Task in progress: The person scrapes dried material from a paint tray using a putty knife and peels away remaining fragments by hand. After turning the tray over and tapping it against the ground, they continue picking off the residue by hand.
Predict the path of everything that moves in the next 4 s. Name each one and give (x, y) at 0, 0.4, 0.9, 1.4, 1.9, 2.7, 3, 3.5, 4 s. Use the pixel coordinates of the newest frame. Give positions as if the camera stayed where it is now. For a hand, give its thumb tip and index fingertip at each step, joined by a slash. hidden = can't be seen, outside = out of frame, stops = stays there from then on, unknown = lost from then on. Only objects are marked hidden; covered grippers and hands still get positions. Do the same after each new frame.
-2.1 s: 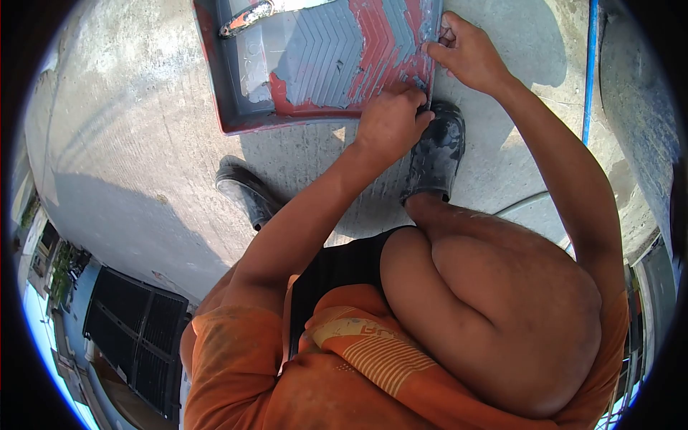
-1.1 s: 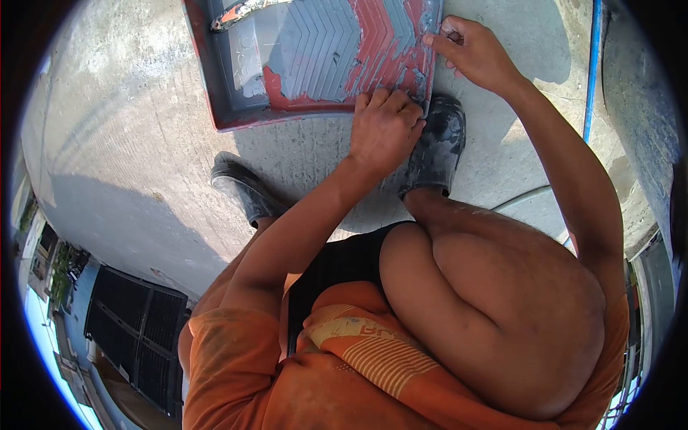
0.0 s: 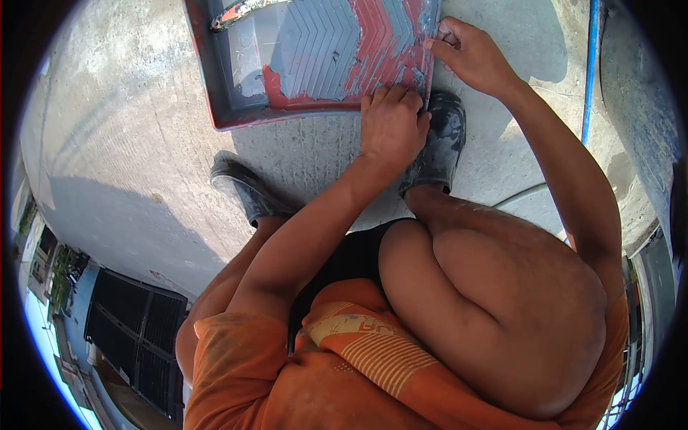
left hand: (424, 115)/(417, 107) (411, 96)/(410, 90) (419, 113)/(413, 108) (416, 113)/(410, 107) (418, 113)/(412, 111) (417, 115)/(411, 110) (418, 109)/(412, 107) (416, 112)/(411, 106) (416, 103)/(413, 99)

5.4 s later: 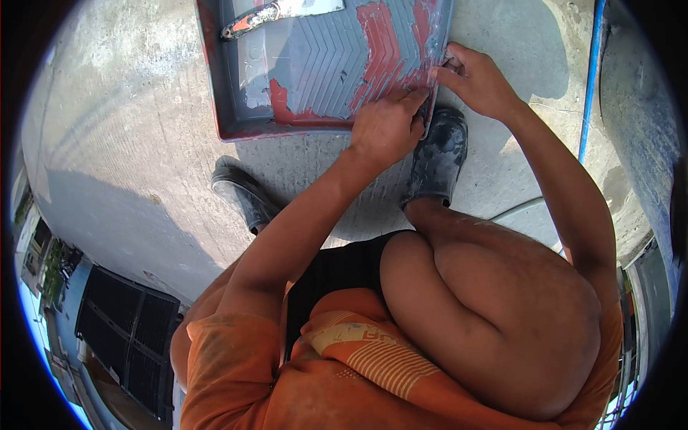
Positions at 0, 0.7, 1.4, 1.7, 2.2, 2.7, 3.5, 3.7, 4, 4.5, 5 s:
left hand: (418, 116)/(420, 95) (411, 128)/(416, 119) (418, 128)/(413, 122) (419, 123)/(414, 120) (420, 133)/(416, 113) (418, 132)/(414, 109) (400, 125)/(411, 121) (403, 125)/(411, 126) (403, 127)/(409, 123) (424, 26)/(435, 7) outside
right hand: (433, 71)/(436, 60) (433, 72)/(435, 59) (433, 72)/(436, 60) (432, 71)/(435, 60) (432, 71)/(435, 59) (441, 55)/(447, 58) (446, 56)/(445, 55) (447, 58)/(446, 56) (442, 57)/(442, 55) (458, 55)/(457, 54) (454, 57)/(452, 53)

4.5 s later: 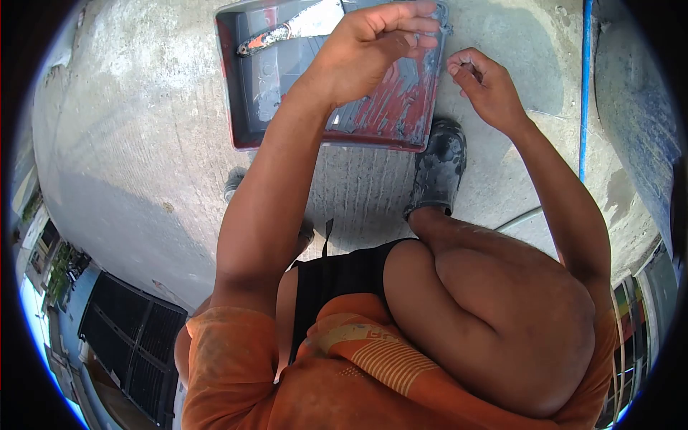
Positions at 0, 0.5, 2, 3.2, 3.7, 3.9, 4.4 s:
left hand: (413, 43)/(423, 24) outside (374, 151)/(380, 129) stops
right hand: (451, 68)/(451, 67) (447, 70)/(446, 66) (429, 146)/(421, 140) (433, 152)/(419, 147) (432, 153)/(414, 145) (429, 154)/(418, 146) (426, 156)/(422, 148)

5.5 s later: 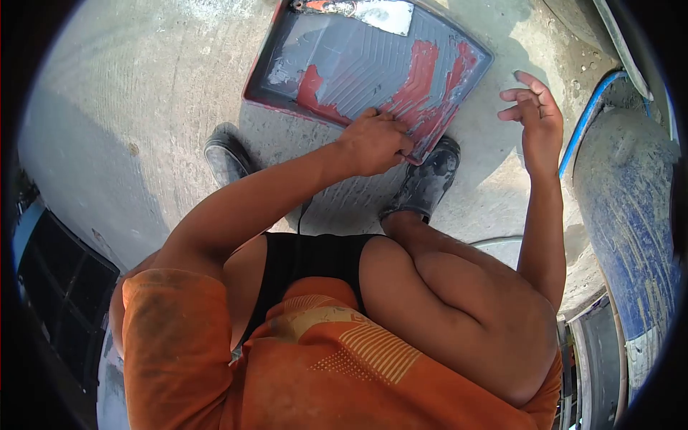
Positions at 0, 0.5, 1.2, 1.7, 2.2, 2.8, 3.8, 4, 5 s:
left hand: (396, 160)/(400, 154) (384, 135)/(383, 136) (369, 133)/(369, 133) (369, 128)/(366, 129) (377, 135)/(378, 131) (373, 150)/(384, 142) (381, 140)/(382, 137) (376, 144)/(378, 140) (375, 147)/(384, 140)
right hand: (518, 102)/(527, 87) (491, 108)/(495, 83) (567, 66)/(569, 51) (570, 74)/(570, 59) (569, 80)/(567, 65) (572, 84)/(567, 67) (574, 86)/(566, 71) (573, 90)/(565, 74) (604, 86)/(583, 64)

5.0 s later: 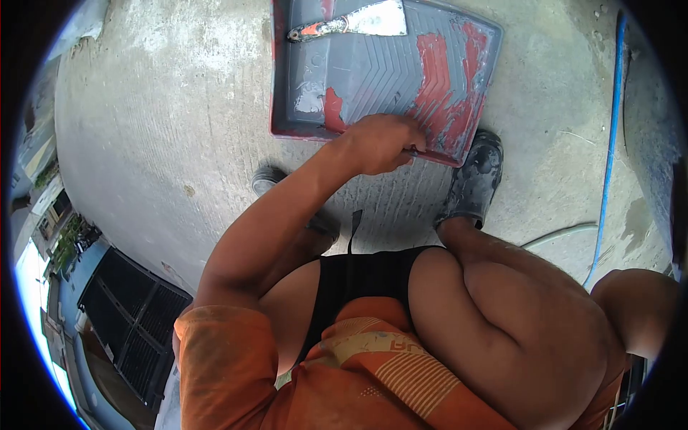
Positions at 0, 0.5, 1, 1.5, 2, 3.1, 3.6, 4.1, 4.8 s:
red paint tray coated in gray paint: (383, 73) (383, 73) (382, 72) (381, 72) (385, 55) stops
left hand: (408, 157)/(415, 148) (406, 153)/(406, 149) (406, 155)/(406, 147) (413, 153)/(414, 149) (355, 109)/(356, 103) (352, 111)/(355, 102) (356, 109)/(354, 104) (354, 114)/(355, 108) (357, 108)/(355, 101)

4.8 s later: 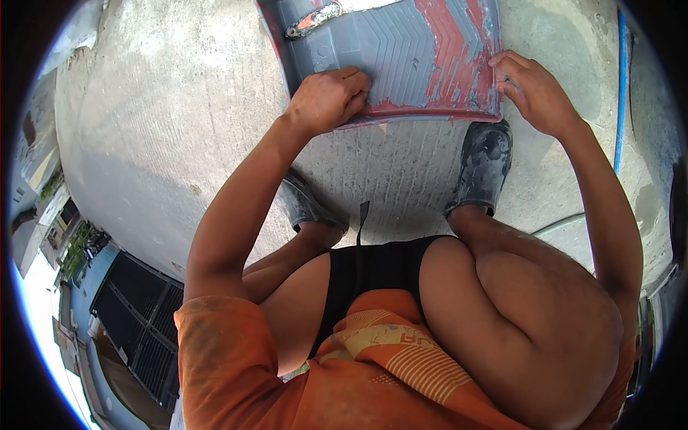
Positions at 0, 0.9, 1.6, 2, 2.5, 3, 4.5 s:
left hand: (361, 96)/(358, 89) (339, 56)/(344, 46) (349, 83)/(344, 77) (350, 83)/(345, 81) (352, 65)/(350, 63) (354, 71)/(350, 61) (324, 30)/(322, 34)
right hand: (501, 82)/(500, 70) (510, 77)/(512, 70) (519, 52)/(519, 12) (525, 50)/(524, 13) (521, 56)/(519, 16) (522, 59)/(519, 19) (481, 125)/(468, 103)

